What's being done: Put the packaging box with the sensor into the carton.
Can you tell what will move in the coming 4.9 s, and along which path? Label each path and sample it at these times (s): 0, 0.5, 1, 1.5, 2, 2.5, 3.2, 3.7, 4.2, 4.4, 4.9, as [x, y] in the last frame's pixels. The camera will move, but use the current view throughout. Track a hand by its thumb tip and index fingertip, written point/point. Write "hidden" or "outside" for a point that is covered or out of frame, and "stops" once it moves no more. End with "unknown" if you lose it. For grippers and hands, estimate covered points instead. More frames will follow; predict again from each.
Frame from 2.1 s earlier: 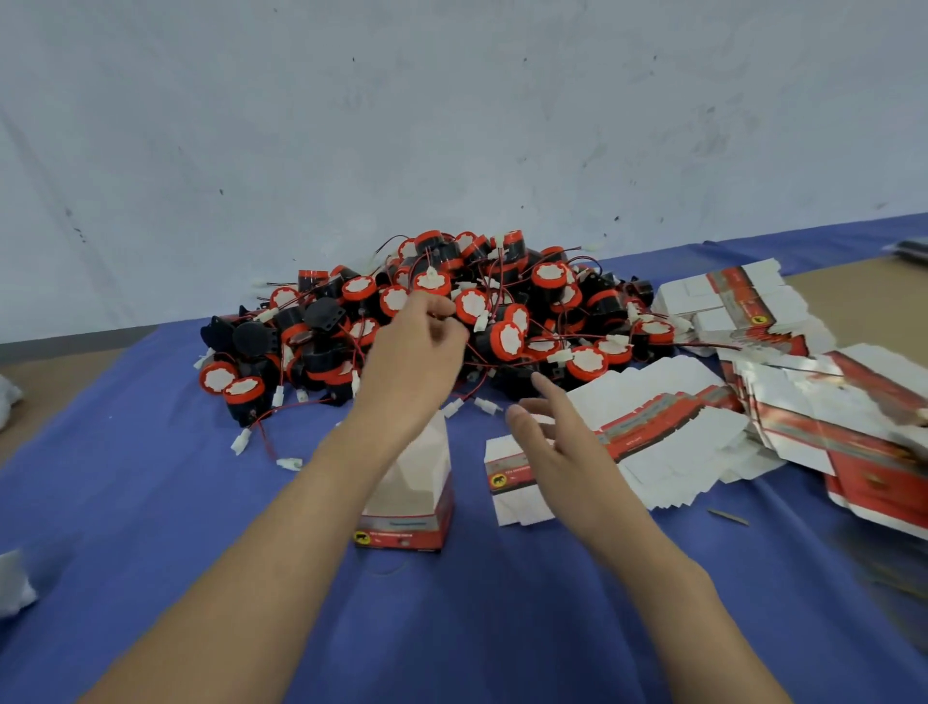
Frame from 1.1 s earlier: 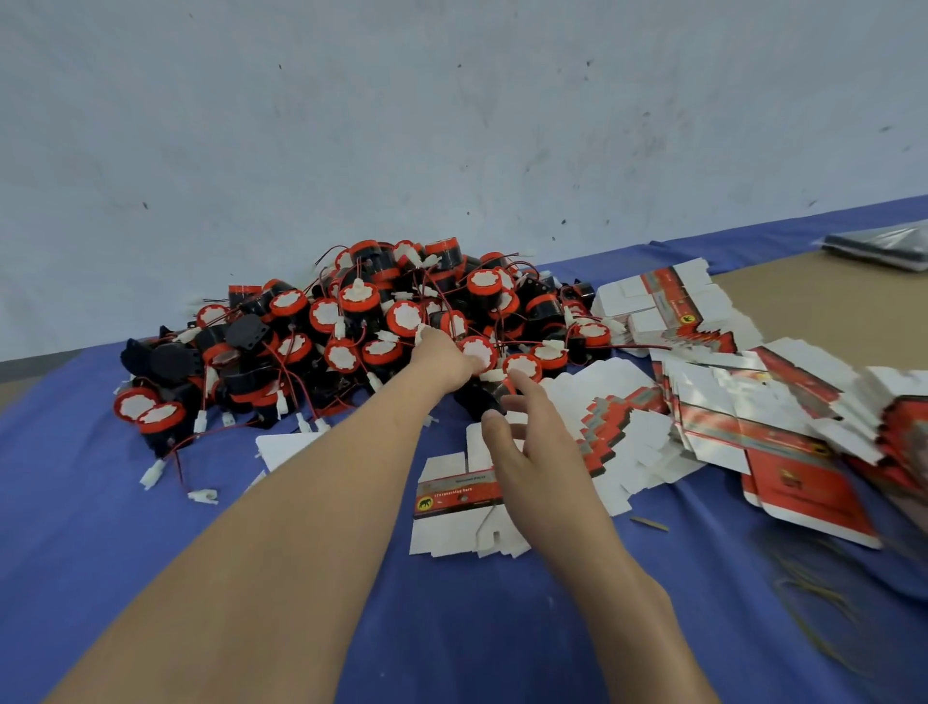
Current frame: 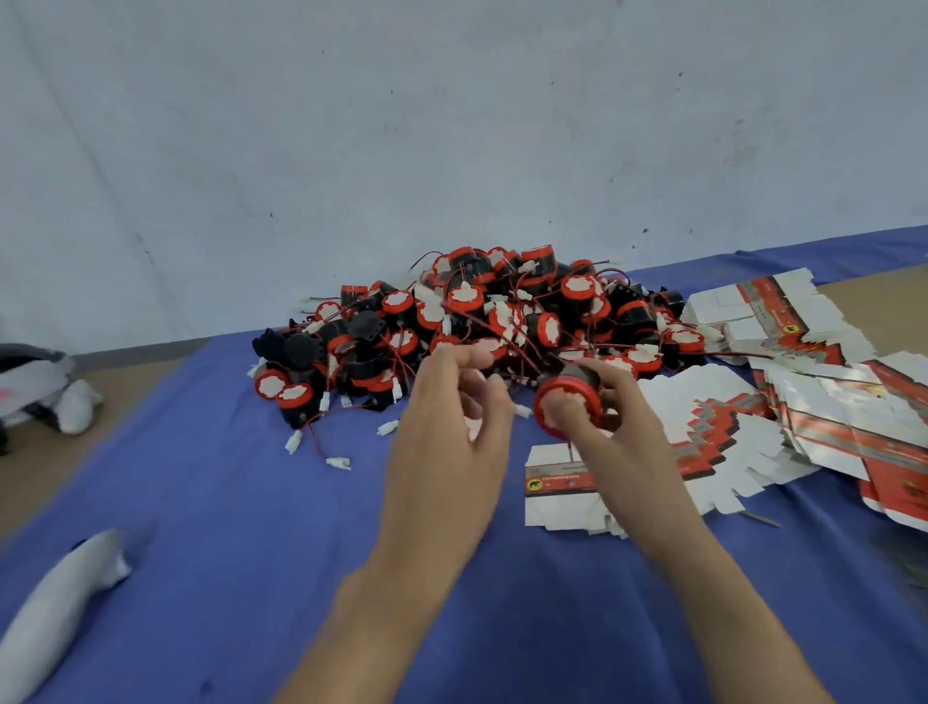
red and white packaging box: [474, 428] [474, 428] [474, 428] [474, 428] [474, 428] [474, 428] [431, 495] [432, 492] [422, 478] [438, 469] [446, 475]
red and black wired sensor: [568, 401] [468, 451] [417, 448] [433, 424] [421, 417] [408, 422] [380, 441] [409, 470] [426, 495] [431, 493] [441, 489]
left hand: [501, 375]/[502, 354] [436, 438]/[450, 420] [372, 412]/[375, 418] [403, 442]/[416, 409] [401, 423]/[411, 385] [391, 432]/[404, 419] [356, 431]/[368, 420] [383, 454]/[397, 442] [408, 472]/[391, 463] [400, 487]/[402, 488] [417, 535]/[415, 515]
right hand: [553, 392]/[567, 363] [463, 485]/[440, 397] [425, 484]/[421, 407] [425, 434]/[461, 389] [428, 440]/[476, 387] [422, 445]/[457, 393] [433, 531]/[485, 414] [431, 525]/[444, 446] [432, 528]/[461, 430] [445, 525]/[419, 460] [439, 521]/[448, 472]

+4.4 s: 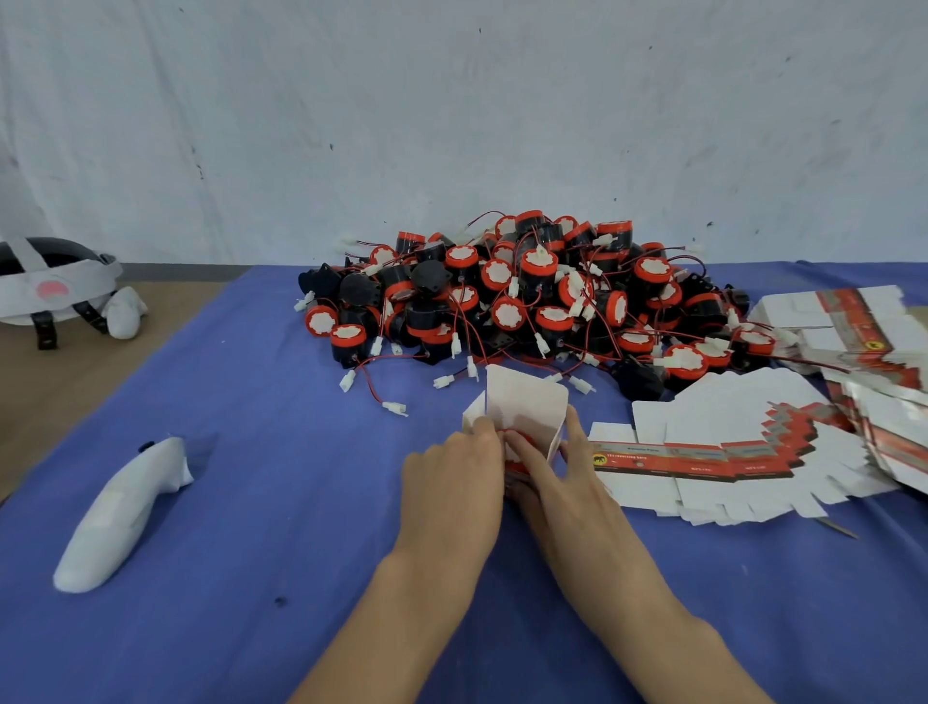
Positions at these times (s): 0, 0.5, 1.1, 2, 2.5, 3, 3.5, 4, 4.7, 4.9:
red and white packaging box: [522, 428] [529, 436] [527, 439] [507, 456] [507, 458] [505, 460] [507, 463] [497, 473] stops
left hand: [476, 440]/[479, 442] [490, 490]/[492, 470] [451, 485]/[485, 461] [444, 467]/[456, 468] [451, 453]/[473, 422] [462, 462]/[491, 457] [465, 448]/[479, 442] [448, 442]/[474, 439] [488, 483]/[496, 452] [482, 459]/[491, 431]
right hand: [518, 485]/[502, 416] [516, 480]/[524, 434] [519, 479]/[523, 433] [505, 494]/[503, 444] [505, 489]/[500, 425] [548, 444]/[532, 426] [534, 452]/[520, 453] [536, 448]/[531, 432] [513, 475]/[499, 460] [525, 460]/[502, 448]

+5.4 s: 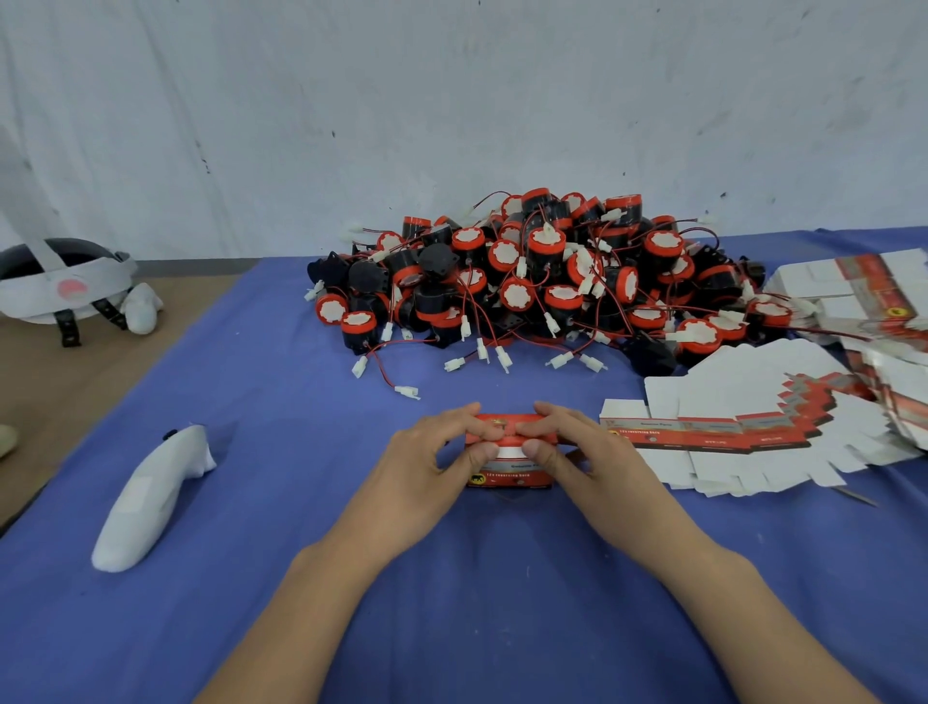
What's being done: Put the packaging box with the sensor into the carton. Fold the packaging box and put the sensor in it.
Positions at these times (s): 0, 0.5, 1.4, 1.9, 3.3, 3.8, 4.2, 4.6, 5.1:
red and white packaging box: [510, 453] [509, 450] [527, 427] [520, 417] hidden hidden hidden hidden hidden
left hand: [494, 445]/[504, 429] [497, 468]/[500, 453] [480, 386]/[509, 401] [475, 379]/[503, 396] unknown
right hand: [529, 445]/[510, 440] [537, 474]/[510, 431] [564, 392]/[525, 393] [549, 380]/[525, 395] unknown

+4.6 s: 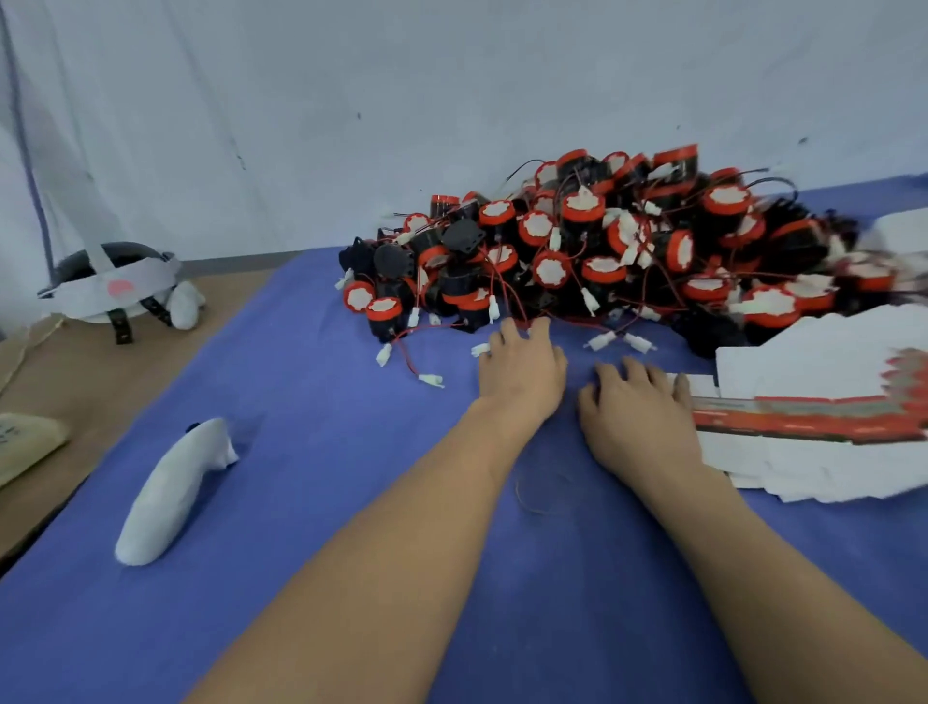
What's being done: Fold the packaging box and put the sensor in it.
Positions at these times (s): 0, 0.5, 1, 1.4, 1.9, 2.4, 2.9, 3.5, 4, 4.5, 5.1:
red and white packaging box: [729, 417] [729, 417] [738, 437] [711, 383] [702, 341] [678, 353] [656, 356] [627, 363] [592, 343] [641, 400] [624, 412]
left hand: [553, 348]/[539, 322] [601, 318]/[595, 303] [756, 454]/[740, 412] [693, 421]/[690, 411] [692, 423]/[696, 366] [649, 381]/[645, 347] [673, 409]/[601, 319] [694, 437]/[589, 300] [676, 386]/[537, 274] [672, 359]/[606, 288] [629, 353]/[578, 288]
right hand: [590, 388]/[602, 373] [655, 360]/[673, 314] [797, 431]/[841, 376] [728, 348]/[757, 308] [745, 310]/[727, 280] [748, 335]/[735, 299] [707, 362]/[737, 290] [620, 390]/[632, 306] [599, 418]/[674, 274] [738, 344]/[689, 272] [667, 348]/[603, 332]

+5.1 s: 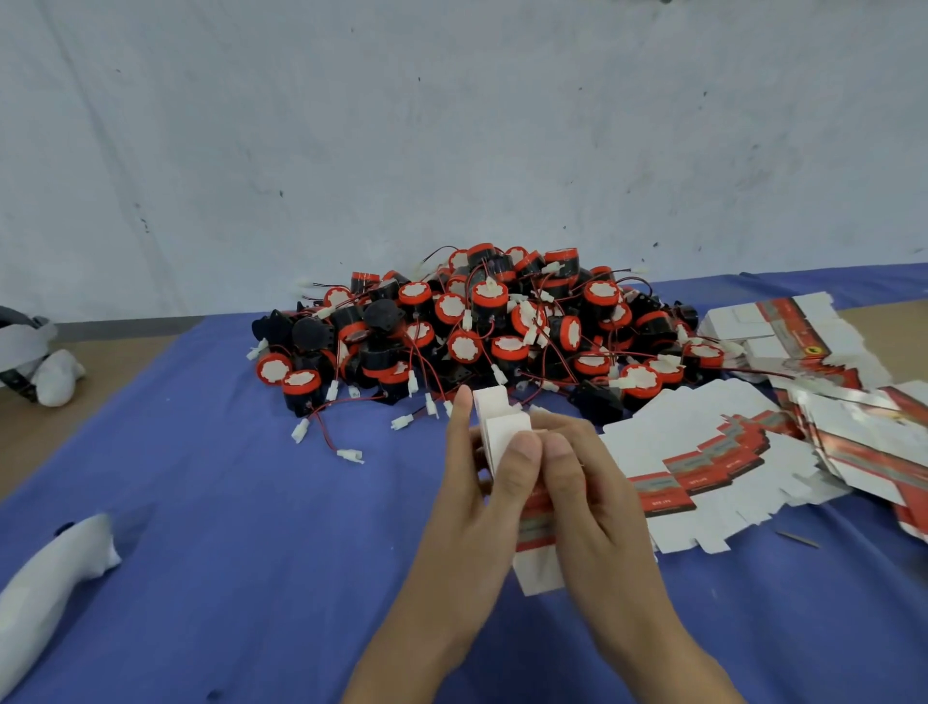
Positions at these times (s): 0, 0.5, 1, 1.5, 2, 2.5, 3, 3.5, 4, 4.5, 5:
red and white packaging box: [525, 486] [507, 496] [511, 501] [537, 492] [545, 487] [552, 493] [538, 498] [544, 489] [476, 450] [478, 483] [495, 524]
left hand: [524, 440]/[484, 378] [506, 462]/[512, 445] [501, 480]/[507, 440] [529, 481]/[534, 405] [502, 449]/[521, 396] [548, 460]/[538, 425] [535, 479]/[525, 440] [509, 449]/[546, 442] [520, 485]/[500, 473] [538, 541]/[552, 501] [406, 360]/[420, 357]
right hand: [552, 435]/[504, 419] [524, 467]/[512, 402] [522, 483]/[501, 441] [550, 475]/[524, 433] [562, 469]/[543, 432] [541, 492]/[546, 432] [505, 521]/[533, 419] [521, 502]/[540, 412] [528, 520]/[520, 424] [524, 462]/[519, 403] [582, 407]/[584, 361]

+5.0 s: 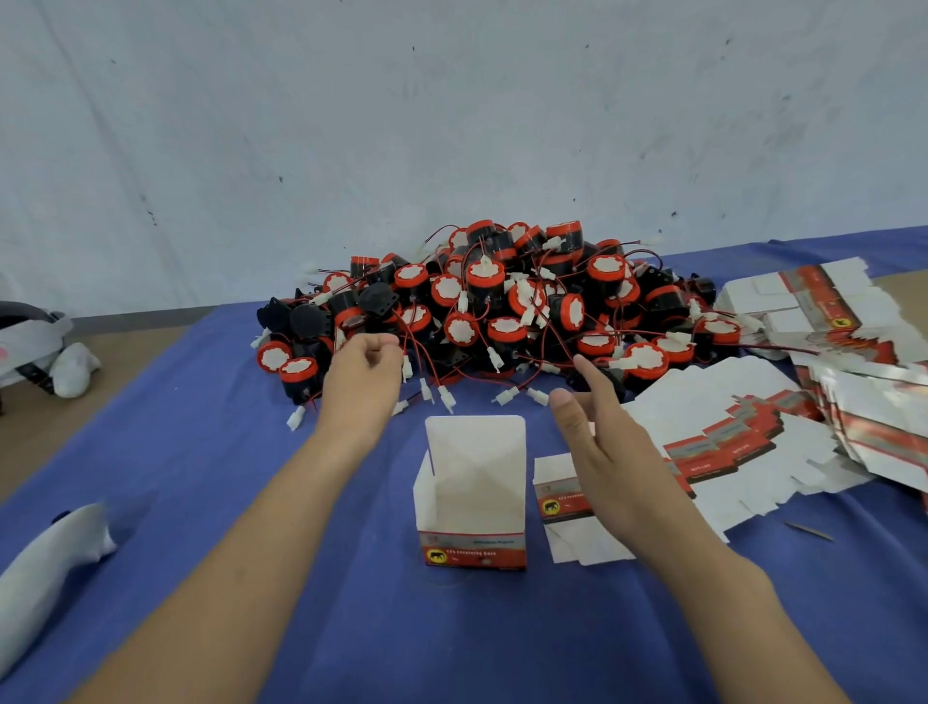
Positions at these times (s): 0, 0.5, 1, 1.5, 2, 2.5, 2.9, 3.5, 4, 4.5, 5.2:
red and black wired sensor: [377, 300] [379, 300] [390, 204] [608, 346] [592, 289] [526, 366] [533, 416] [438, 419] [448, 476] [458, 496] [427, 514]
left hand: [389, 345]/[404, 342] [404, 318]/[370, 272] [414, 210]/[380, 177] [584, 372]/[653, 232] [542, 351]/[573, 354] [470, 425]/[505, 430] [503, 444]/[471, 397] [432, 444]/[439, 405] [449, 496]/[437, 463] [429, 496]/[450, 484] [443, 461]/[455, 433]
right hand: [563, 391]/[574, 342] [585, 381]/[597, 340] [623, 360]/[631, 319] [622, 291]/[588, 267] [645, 263]/[574, 270] [566, 332]/[491, 351] [543, 363]/[467, 425] [613, 336]/[548, 379] [460, 518]/[464, 451] [472, 506]/[464, 460] [451, 481]/[462, 450]

